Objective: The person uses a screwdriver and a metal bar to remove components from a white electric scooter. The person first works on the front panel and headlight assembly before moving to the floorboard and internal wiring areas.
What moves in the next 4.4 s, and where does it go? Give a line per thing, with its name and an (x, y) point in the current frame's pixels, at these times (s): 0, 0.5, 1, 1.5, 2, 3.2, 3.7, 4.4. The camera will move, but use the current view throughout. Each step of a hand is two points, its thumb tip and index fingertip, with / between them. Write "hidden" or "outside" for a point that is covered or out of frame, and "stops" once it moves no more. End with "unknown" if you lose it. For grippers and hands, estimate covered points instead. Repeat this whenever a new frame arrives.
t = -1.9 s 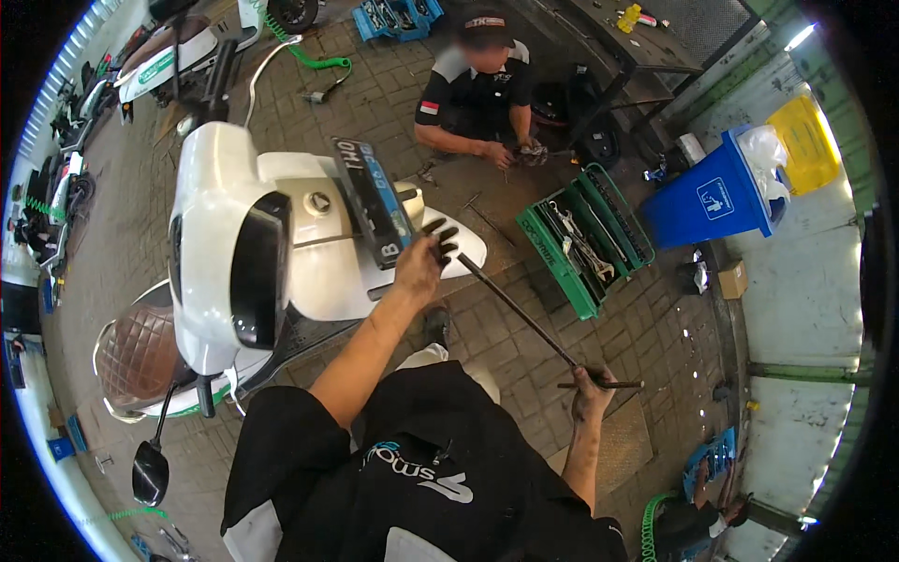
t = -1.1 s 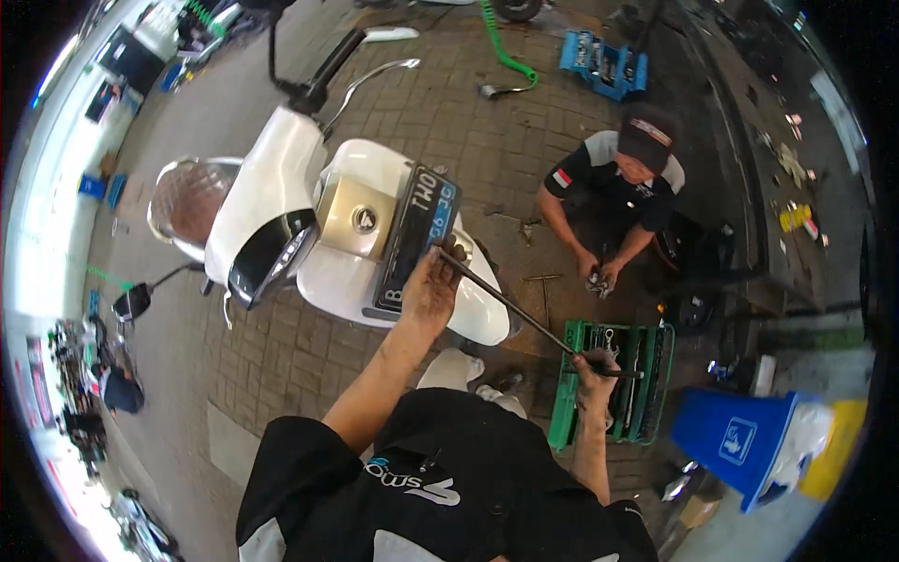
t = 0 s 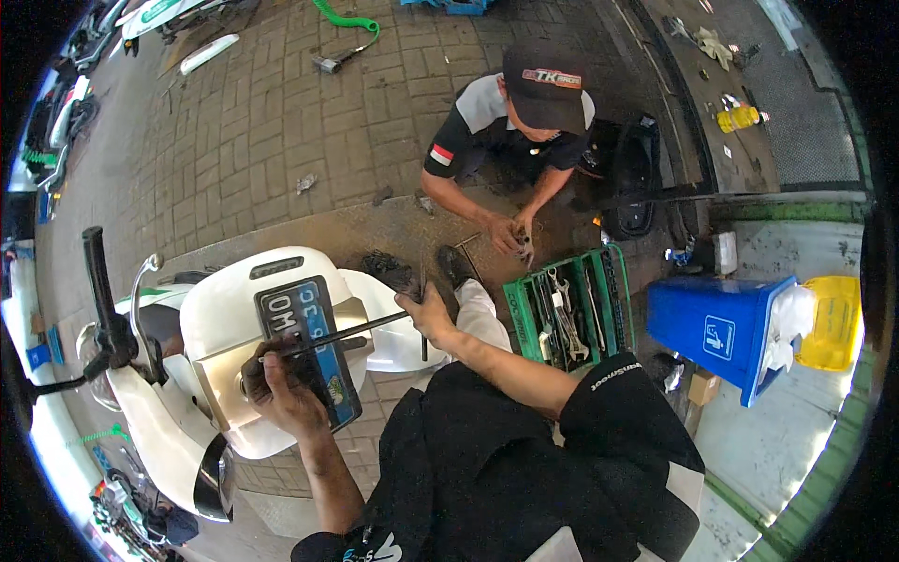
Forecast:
black metal T-handle socket wrench: (351, 330) (347, 354) (347, 354) (364, 334) (378, 305) (312, 243) (313, 251) (268, 307)
left hand: (268, 358)/(268, 345) (296, 408)/(288, 375) (230, 457)/(157, 397) (138, 267)/(138, 231) (131, 246)/(132, 213) (131, 251)/(121, 244) (141, 236)/(126, 237) (137, 228)/(127, 232)
right hand: (399, 296)/(418, 285) (374, 310)/(383, 309) (371, 315)/(376, 316) (396, 305)/(408, 307) (402, 292)/(414, 292) (342, 215)/(357, 206) (321, 218)/(335, 216) (269, 230)/(284, 222)

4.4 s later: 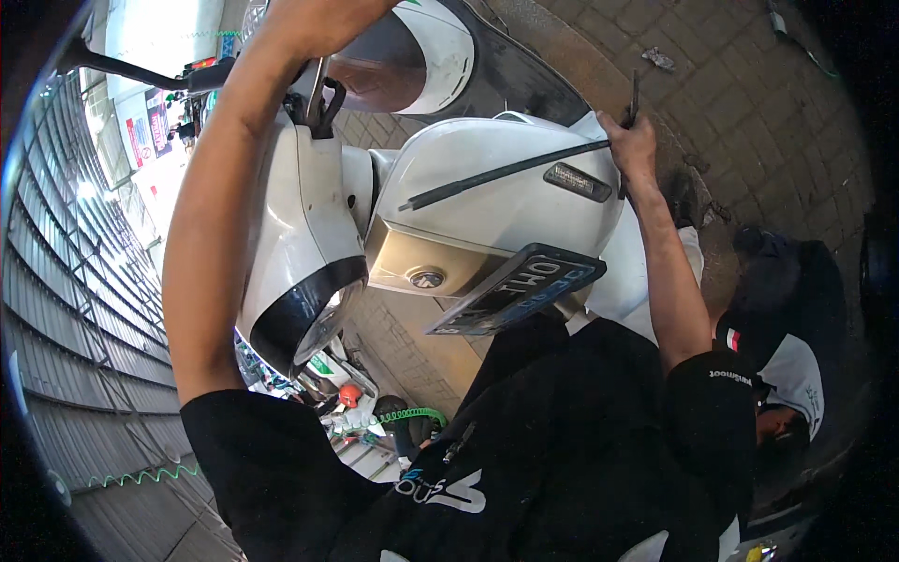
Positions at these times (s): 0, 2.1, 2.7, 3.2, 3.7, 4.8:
black metal T-handle socket wrench: (514, 169) (473, 181) (485, 185) (485, 176) (487, 126) (460, 170)
right hand: (601, 115)/(620, 118) (565, 93)/(588, 76) (598, 121)/(591, 121) (601, 100)/(580, 103) (562, 18)/(558, 28) (493, 75)/(500, 85)

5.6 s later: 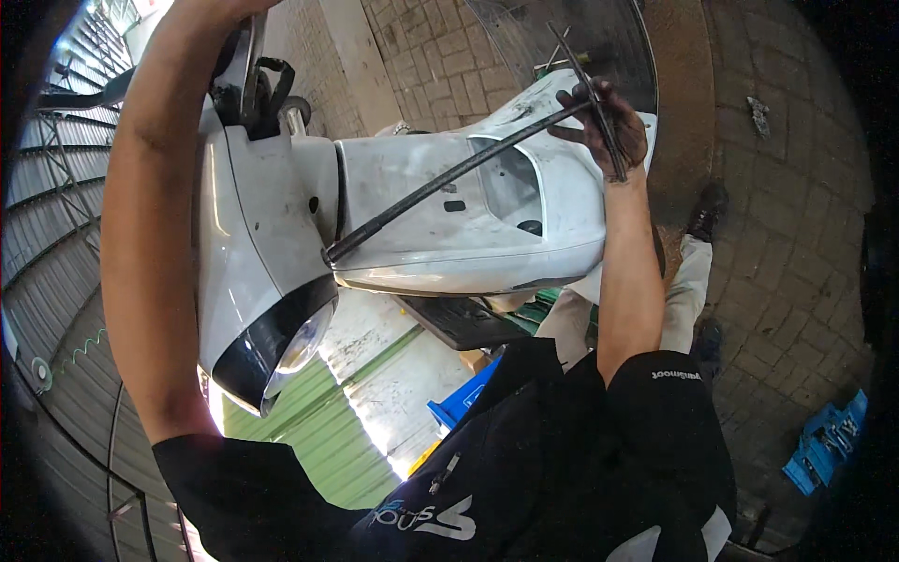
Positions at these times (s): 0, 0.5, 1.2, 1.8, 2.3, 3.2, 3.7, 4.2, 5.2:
black metal T-handle socket wrench: (461, 169) (450, 166) (447, 169) (444, 171) (473, 162) (581, 120) (586, 112) (612, 121) (681, 92)
right hand: (623, 97)/(603, 79) (586, 101)/(578, 69) (578, 76)/(563, 76) (570, 96)/(553, 77) (559, 71)/(553, 86) (606, 96)/(600, 92) (599, 115)/(584, 96) (646, 112)/(660, 87) (654, 96)/(653, 111)

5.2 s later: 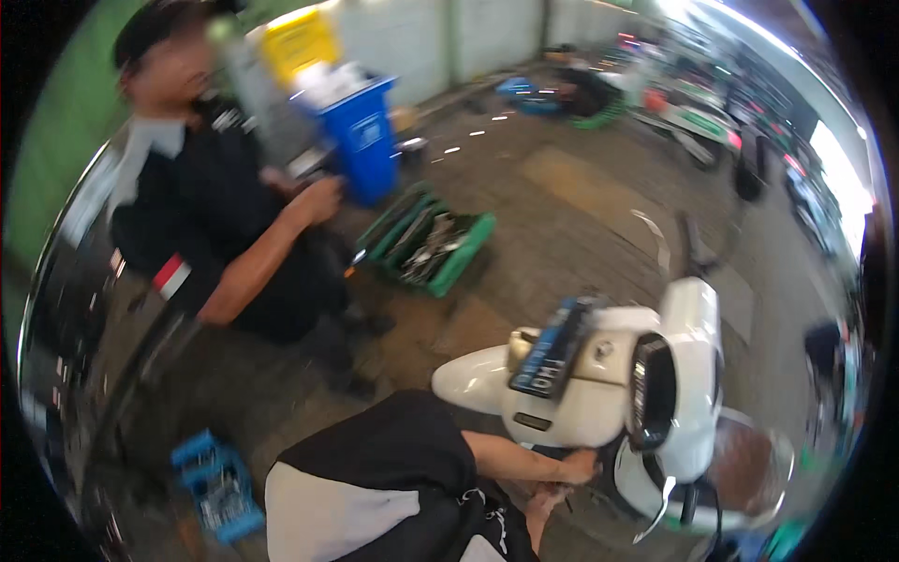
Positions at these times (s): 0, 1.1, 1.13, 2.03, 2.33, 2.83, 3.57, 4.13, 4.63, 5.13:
black metal T-handle socket wrench: (565, 488) (553, 470) (541, 473) (568, 453) (556, 452) (613, 400) (632, 403) (626, 407) (615, 412) (624, 417)
left hand: (594, 491)/(588, 485) (268, 277)/(269, 277) (269, 279)/(269, 278) (421, 258)/(424, 253) (650, 371)/(665, 325) (662, 338)/(678, 309) (672, 328)/(687, 296) (629, 410)/(644, 381) (583, 449)/(594, 442) (594, 456)/(598, 450)
right hand: (558, 465)/(551, 459) (570, 470)/(559, 458) (568, 469)/(557, 458) (557, 471)/(550, 470) (549, 470)/(551, 472) (569, 456)/(575, 456) (596, 445)/(596, 445) (599, 463)/(601, 460) (585, 455)/(581, 448) (574, 458)/(590, 471)

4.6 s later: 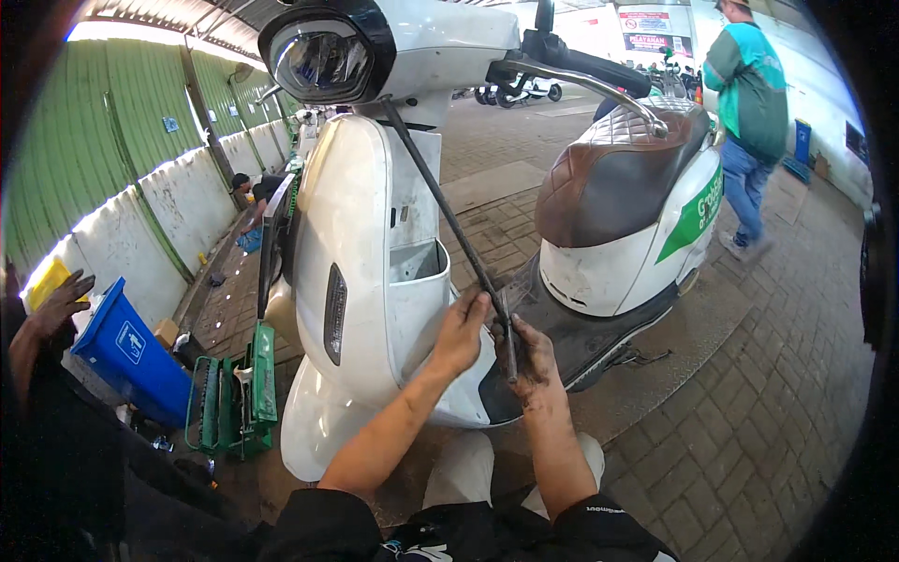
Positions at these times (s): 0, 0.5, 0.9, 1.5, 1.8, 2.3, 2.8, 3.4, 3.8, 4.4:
black metal T-handle socket wrench: (449, 218) (460, 202) (460, 202) (459, 201) (462, 203) (451, 206) (450, 206) (437, 204) (436, 194) (431, 184)
left hand: (490, 297)/(495, 281) (512, 280)/(510, 277) (508, 284)/(509, 279) (512, 288)/(510, 286) (510, 278)/(512, 274) (502, 273)/(498, 277) (503, 267)/(504, 263) (245, 38)/(241, 36) (244, 11)/(271, 9) (237, 18)/(264, 8)
right hand: (519, 314)/(503, 317) (520, 340)/(551, 311) (522, 320)/(526, 306) (512, 318)/(535, 295) (544, 296)/(516, 302) (517, 328)/(541, 308) (537, 303)/(516, 307) (507, 295)/(486, 274) (500, 275)/(502, 255) (500, 262)/(501, 239)

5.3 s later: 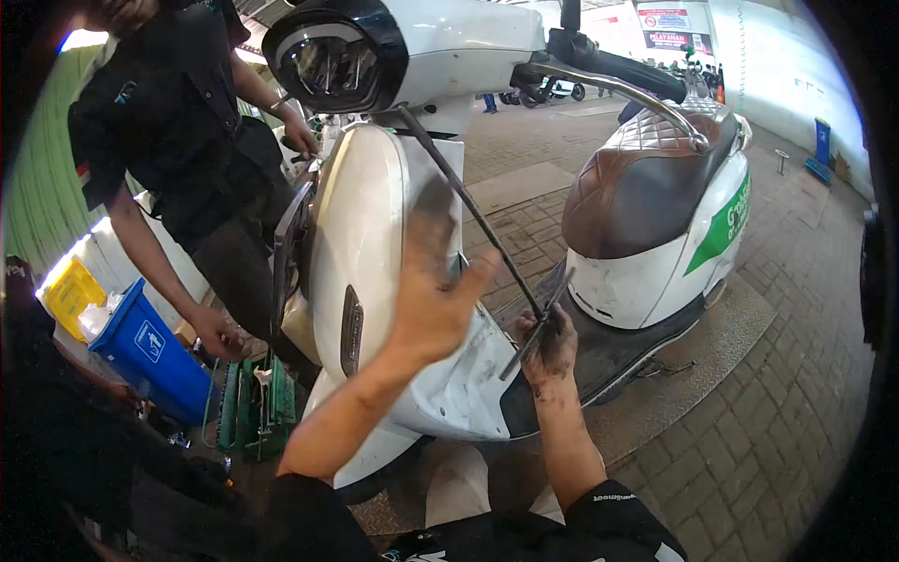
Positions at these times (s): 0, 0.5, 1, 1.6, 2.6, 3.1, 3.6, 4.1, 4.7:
left hand: (476, 239)/(421, 178) (493, 222)/(491, 215) (498, 219)/(487, 216) (505, 231)/(494, 231) (520, 234)/(497, 242) (515, 245)/(518, 238) (519, 230)/(487, 236) (521, 242)/(512, 239) (525, 231)/(499, 238)
right hand: (559, 304)/(548, 305) (552, 329)/(552, 326) (537, 330)/(545, 311) (548, 329)/(539, 331) (540, 341)/(585, 321) (563, 318)/(548, 344) (528, 341)/(540, 328) (569, 345)/(555, 341) (546, 344)/(554, 326)

